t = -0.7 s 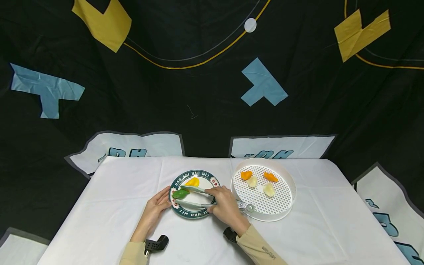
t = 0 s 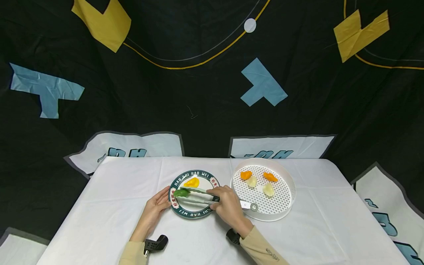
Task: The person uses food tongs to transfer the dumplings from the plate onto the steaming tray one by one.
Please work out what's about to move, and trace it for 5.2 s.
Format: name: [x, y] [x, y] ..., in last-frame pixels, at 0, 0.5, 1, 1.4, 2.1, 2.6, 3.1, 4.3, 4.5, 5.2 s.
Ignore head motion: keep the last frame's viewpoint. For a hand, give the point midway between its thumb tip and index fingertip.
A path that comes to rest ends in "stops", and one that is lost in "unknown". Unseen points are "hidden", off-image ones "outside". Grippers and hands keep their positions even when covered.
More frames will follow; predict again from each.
green and steel food tongs: [213, 199] [224, 194] [240, 192] [254, 193] [283, 199] [293, 205] [291, 207] [272, 199] [258, 195] [229, 192]
green dumpling: [182, 193] [189, 187] [205, 181] [219, 179] [248, 181] [255, 187] [255, 193] [255, 197] stops
right hand: [204, 197] [215, 193] [230, 191] [243, 191] [271, 196] [279, 201] [277, 203] [257, 195] [246, 192] [217, 191]

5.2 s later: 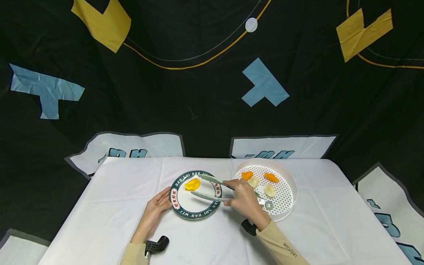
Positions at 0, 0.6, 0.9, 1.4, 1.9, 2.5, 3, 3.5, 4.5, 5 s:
green and steel food tongs: [230, 193] [223, 193] [222, 192] [222, 193] [227, 193] [240, 194] [258, 194] [284, 202] [316, 217] [320, 216]
yellow dumpling: [193, 185] [193, 185] [193, 185] [191, 186] [194, 186] [205, 183] [222, 181] [246, 184] [272, 197] [274, 208]
right hand: [218, 191] [213, 190] [211, 189] [211, 190] [216, 190] [229, 191] [247, 192] [271, 199] [298, 212] [299, 211]

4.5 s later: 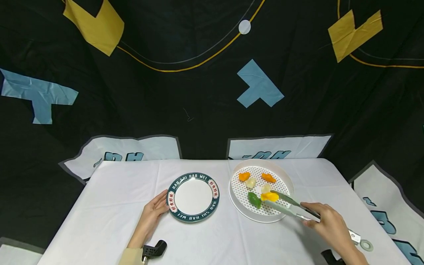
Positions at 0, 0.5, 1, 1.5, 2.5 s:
green and steel food tongs: [313, 216] [317, 215] [309, 208] [281, 204] hidden
yellow dumpling: [270, 197] [272, 208] stops
right hand: [296, 212] [297, 210] [292, 206] [266, 200] unknown

